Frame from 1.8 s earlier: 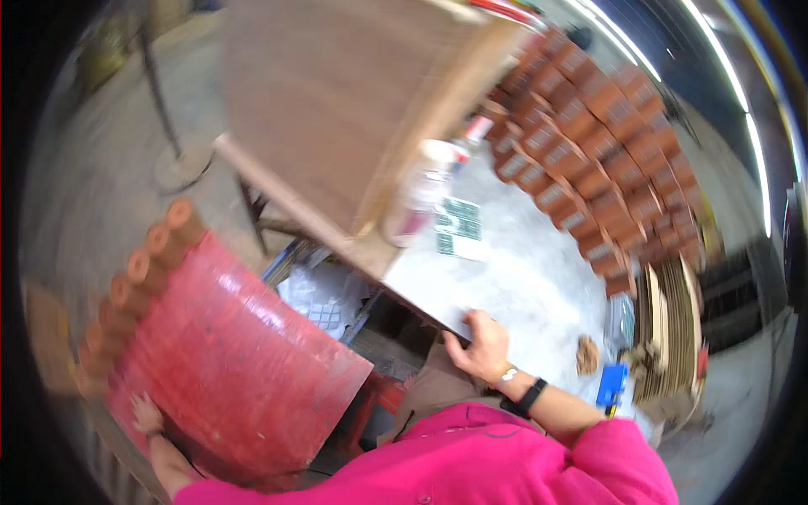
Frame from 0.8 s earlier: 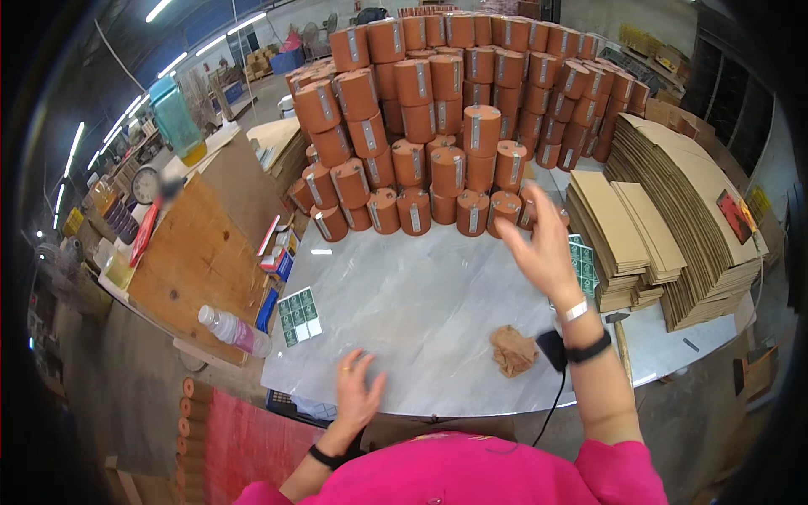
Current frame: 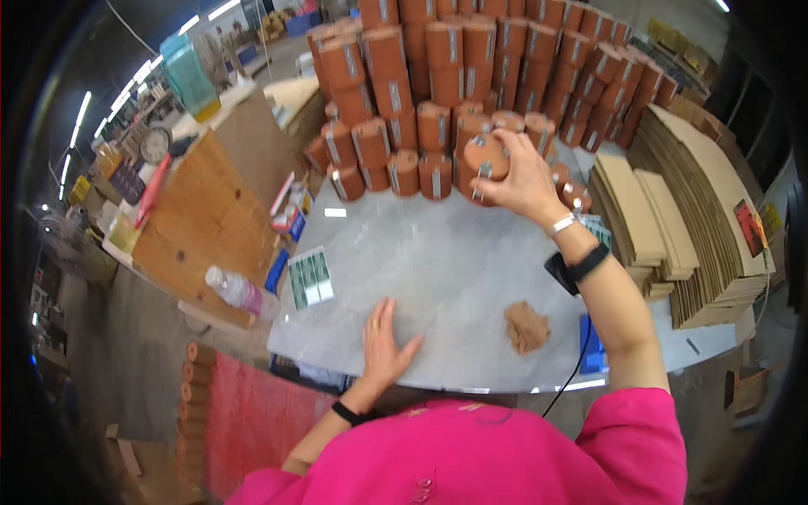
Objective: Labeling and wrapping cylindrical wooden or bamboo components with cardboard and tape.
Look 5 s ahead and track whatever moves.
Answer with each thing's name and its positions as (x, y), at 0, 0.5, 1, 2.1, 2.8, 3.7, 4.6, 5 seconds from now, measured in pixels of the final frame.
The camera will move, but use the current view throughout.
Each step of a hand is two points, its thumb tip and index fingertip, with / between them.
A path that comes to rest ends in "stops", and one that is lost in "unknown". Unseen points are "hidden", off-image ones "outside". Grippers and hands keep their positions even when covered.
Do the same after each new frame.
reddish-brown cylinder with metal strips: (485, 167) (460, 330) (464, 330) (462, 330) (434, 297) (431, 336) (423, 312) (426, 330)
crumpled tan cloth: (526, 327) (526, 327) (526, 327) (522, 315) (419, 335) (433, 303) (482, 327) (478, 280)
left hand: (420, 337)/(392, 300) (459, 356)/(450, 304) (457, 356)/(462, 308) (461, 349)/(442, 301) (406, 283)/(443, 282) (413, 289)/(451, 293) (394, 289)/(430, 289) (396, 304)/(434, 302)
right hand: (482, 185)/(500, 136) (467, 354)/(481, 303) (470, 354)/(483, 316) (528, 327)/(528, 308) (440, 352)/(428, 341) (442, 307)/(436, 291) (477, 340)/(478, 324) (474, 275)/(477, 264)

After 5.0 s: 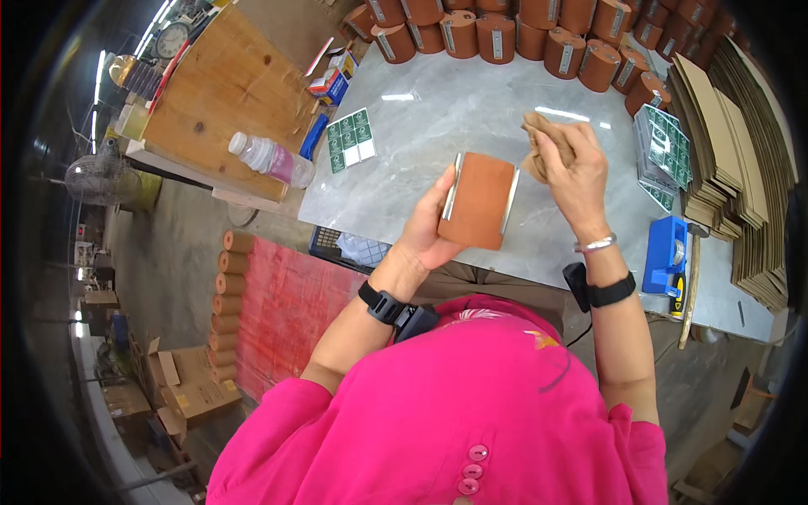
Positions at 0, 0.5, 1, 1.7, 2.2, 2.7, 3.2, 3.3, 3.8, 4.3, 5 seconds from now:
reddish-brown cylinder with metal strips: (478, 201) (478, 187) (473, 195) (463, 188) (484, 180) (516, 184) (501, 184) (504, 182) (499, 183) (505, 184) (506, 184)
crumpled tan cloth: (545, 148) (492, 214) (547, 165) (489, 242) (589, 200) stops
left hand: (446, 164)/(491, 170) (440, 160)/(487, 170) (449, 166)/(486, 172) (434, 155)/(494, 163) (456, 144)/(494, 150) (452, 152)/(479, 153) (506, 220)/(483, 152) (502, 217)/(485, 159) (501, 217)/(480, 177) (495, 222)/(493, 181) (381, 153)/(343, 141)
right hand: (541, 140)/(545, 129) (490, 218)/(495, 197) (547, 154)/(552, 141) (502, 262)/(497, 238) (496, 227)/(529, 167) (497, 218)/(528, 164) (496, 219)/(516, 160) (499, 216)/(521, 154) (518, 235)/(517, 188) (508, 227)/(502, 168) (509, 206)/(517, 148)

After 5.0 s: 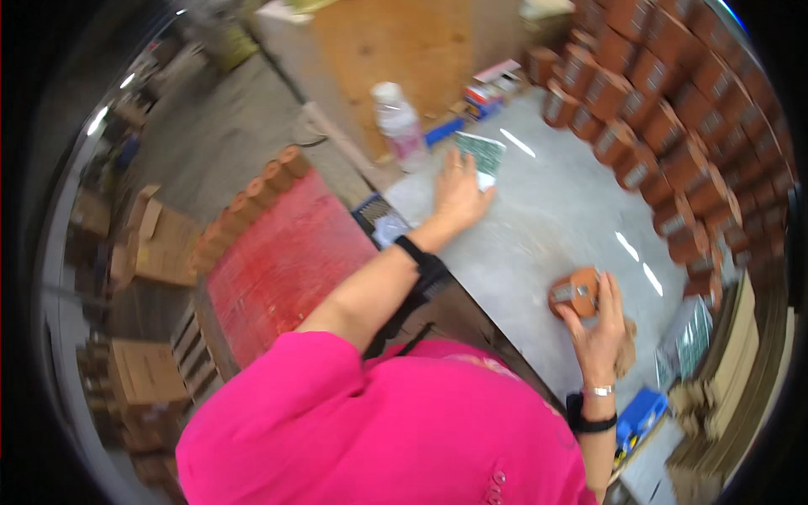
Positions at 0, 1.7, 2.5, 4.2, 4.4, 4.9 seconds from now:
sheet of green labels: (478, 158) (515, 185) (609, 239) (535, 282) (542, 272) (489, 185)
single green label: hidden hidden hidden hidden (552, 274) (614, 280)
left hand: (492, 190)/(469, 155) (492, 191)/(510, 189) (567, 288)/(583, 252) (543, 283)/(548, 275) (544, 274)/(547, 269) (483, 167)/(475, 152)
right hand: (565, 311)/(603, 275) (569, 313)/(609, 278) (567, 278)/(584, 263) (555, 289)/(561, 276) (561, 281)/(567, 272) (619, 291)/(614, 294)

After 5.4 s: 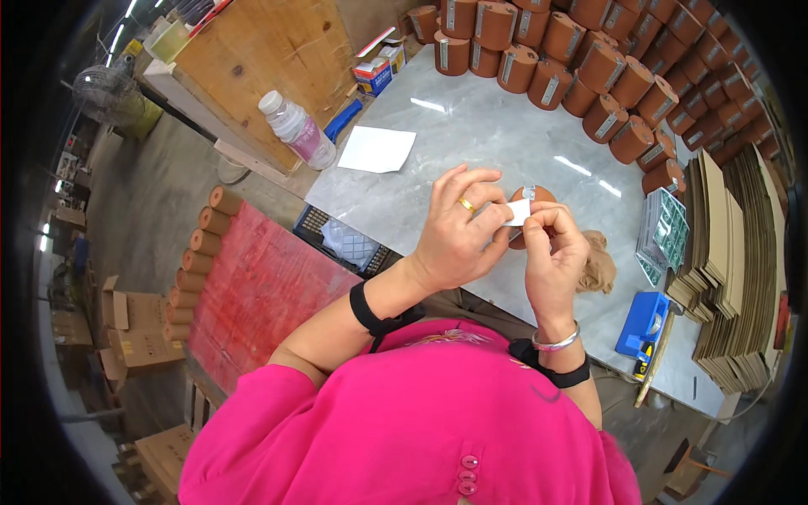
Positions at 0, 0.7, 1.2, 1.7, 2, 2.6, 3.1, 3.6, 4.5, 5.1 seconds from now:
reddish-brown cylinder with metal strips: (532, 212) (532, 212) (531, 224) (533, 235) (533, 235) (532, 236) (532, 238) (530, 237) (540, 289) (467, 224)
single green label: (518, 212) (552, 206) (556, 252) (544, 240) (542, 238) (542, 240) (542, 240) (540, 242) (537, 285) (474, 210)
left hand: (504, 226)/(509, 213) (517, 224)/(514, 195) (540, 209)/(537, 196) (527, 202)/(540, 210) (524, 199)/(540, 213) (524, 200)/(540, 215) (522, 200)/(540, 216) (537, 220)/(537, 217) (540, 282)/(546, 254) (463, 220)/(470, 206)
right hand: (527, 219)/(526, 225) (558, 209)/(554, 216) (563, 250)/(562, 259) (553, 236)/(549, 249) (551, 234)/(548, 248) (549, 236)/(548, 249) (548, 236)/(547, 250) (545, 237)/(546, 250) (589, 259)/(593, 266) (587, 128)/(593, 112)

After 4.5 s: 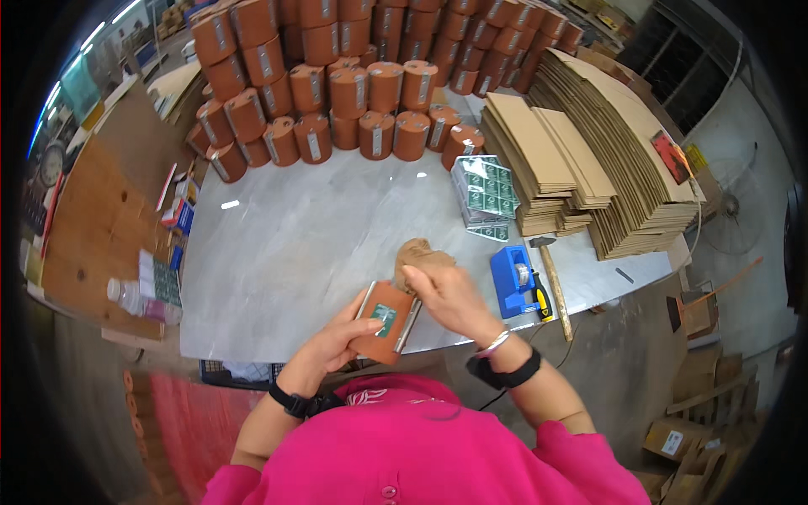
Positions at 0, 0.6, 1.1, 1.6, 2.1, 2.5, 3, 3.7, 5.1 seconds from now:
reddish-brown cylinder with metal strips: (385, 322) (296, 308) (319, 288) (315, 287) (305, 286) (325, 279) (325, 278) (317, 274) (325, 281)
single green label: (383, 319) (293, 295) (323, 280) (311, 272) (325, 301) hidden hidden hidden hidden
cardboard wrapping strip: hidden hidden hidden (331, 267) (334, 305) (332, 307) (331, 307) (317, 291) (326, 285)
left hand: (377, 319)/(379, 286) (284, 311)/(293, 290) (314, 304)/(318, 262) (304, 287)/(326, 268) (320, 316)/(290, 264) (331, 307)/(313, 255) (329, 306)/(312, 254) (319, 275)/(318, 254) (309, 279)/(320, 275)
right hand: (408, 271)/(421, 271) (361, 152)/(361, 134) (373, 245)/(381, 217) (372, 332)/(371, 279) (388, 333)/(362, 316) (383, 335)/(359, 319) (384, 336)/(358, 320) (345, 288)/(344, 281) (332, 275)/(335, 270)

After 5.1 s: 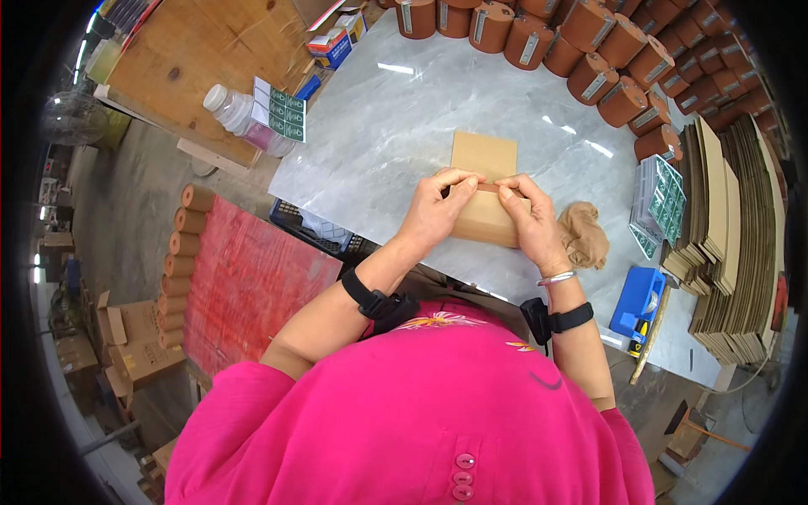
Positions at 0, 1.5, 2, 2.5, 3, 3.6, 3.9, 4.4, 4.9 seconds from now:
reddish-brown cylinder with metal strips: (486, 192) (489, 163) (504, 204) (507, 242) (539, 239) (632, 278) (648, 286) (645, 289) (647, 294)
cardboard wrapping strip: (485, 196) (489, 163) (495, 230) (491, 234) (539, 239) (632, 278) (648, 286) (645, 289) (647, 294)
piece of clear tape: hidden hidden hidden hidden hidden hidden (629, 311) (621, 332) (629, 331)
left hand: (473, 181)/(482, 182) (490, 173)/(485, 173) (503, 252)/(495, 184) (489, 252)/(504, 203) (507, 250)/(544, 220) (637, 294)/(639, 258) (653, 304)/(655, 277) (647, 309)/(655, 277) (645, 318)/(655, 279)
right hand: (500, 191)/(501, 187) (471, 140)/(489, 149) (480, 239)/(517, 181) (520, 241)/(524, 212) (542, 265)/(554, 222) (645, 323)/(647, 321) (631, 314)/(622, 317) (622, 339)/(611, 345) (627, 337)/(621, 348)

